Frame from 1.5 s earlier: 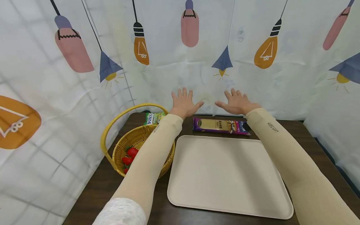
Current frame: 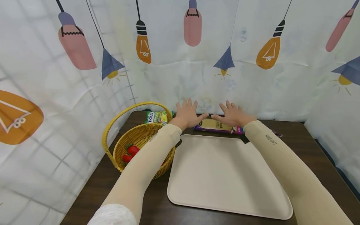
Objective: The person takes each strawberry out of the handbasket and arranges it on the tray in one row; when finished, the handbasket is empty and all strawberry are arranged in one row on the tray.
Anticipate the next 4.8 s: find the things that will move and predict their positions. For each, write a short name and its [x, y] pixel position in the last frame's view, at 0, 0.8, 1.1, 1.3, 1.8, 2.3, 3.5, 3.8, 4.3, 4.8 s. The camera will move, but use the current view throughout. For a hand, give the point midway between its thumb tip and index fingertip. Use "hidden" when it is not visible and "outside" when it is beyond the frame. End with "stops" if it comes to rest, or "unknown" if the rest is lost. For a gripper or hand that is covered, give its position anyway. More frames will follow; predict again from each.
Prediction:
left hand: [197, 107] [172, 134] [140, 134] [120, 138] [98, 150] [108, 144] [111, 147] stops
right hand: [212, 109] [197, 143] [192, 148] [187, 149] [180, 148] [171, 142] [136, 156] [134, 161] [136, 160] [137, 165]

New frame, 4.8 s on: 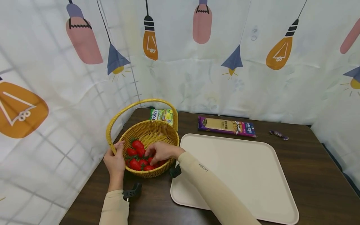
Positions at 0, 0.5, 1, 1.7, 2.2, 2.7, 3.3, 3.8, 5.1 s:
red strawberry: [151, 161] [152, 162] [152, 157] [168, 150] [185, 147] [187, 149] [184, 152] stops
right hand: [141, 163] [143, 166] [142, 156] [163, 147] [179, 144] [182, 146] [179, 149] [178, 150] [184, 137]

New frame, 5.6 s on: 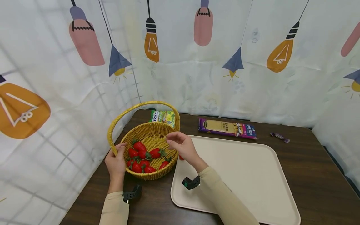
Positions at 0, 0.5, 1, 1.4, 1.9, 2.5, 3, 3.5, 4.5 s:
red strawberry: [149, 169] [149, 169] [149, 169] [149, 169] [147, 170] [147, 169] [148, 167] [148, 164] [161, 158]
right hand: [161, 140] [141, 151] [138, 159] [138, 168] [140, 173] [140, 171] [139, 166] [137, 162] [152, 155]

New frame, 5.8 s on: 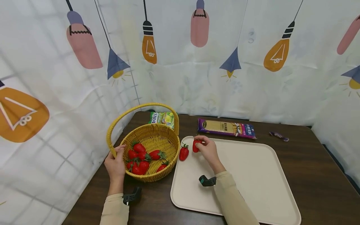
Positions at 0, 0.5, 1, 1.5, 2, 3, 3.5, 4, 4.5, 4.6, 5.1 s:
red strawberry: [196, 146] [198, 147] [195, 150] [195, 153] stops
right hand: [190, 141] [193, 143] [189, 147] [189, 149] [188, 151] [194, 142] [186, 138] [167, 137] [148, 148] [144, 149] [136, 157]

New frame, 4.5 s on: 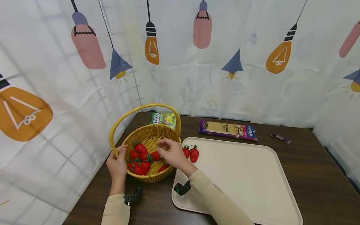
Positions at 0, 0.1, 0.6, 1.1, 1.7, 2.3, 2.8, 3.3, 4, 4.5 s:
red strawberry: [145, 167] [145, 167] [145, 167] [145, 167] [146, 168] [146, 170] [146, 169] [146, 165] [149, 158] [166, 153]
right hand: [150, 148] [146, 150] [137, 157] [136, 165] [137, 169] [138, 173] [140, 171] [138, 169] [143, 160] [158, 153]

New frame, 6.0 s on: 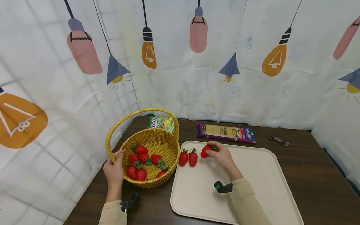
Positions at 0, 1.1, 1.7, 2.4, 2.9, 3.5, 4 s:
red strawberry: [206, 151] [204, 159] stops
right hand: [202, 148] [199, 156] [197, 157] [202, 150] [198, 145] [155, 155] [138, 162]

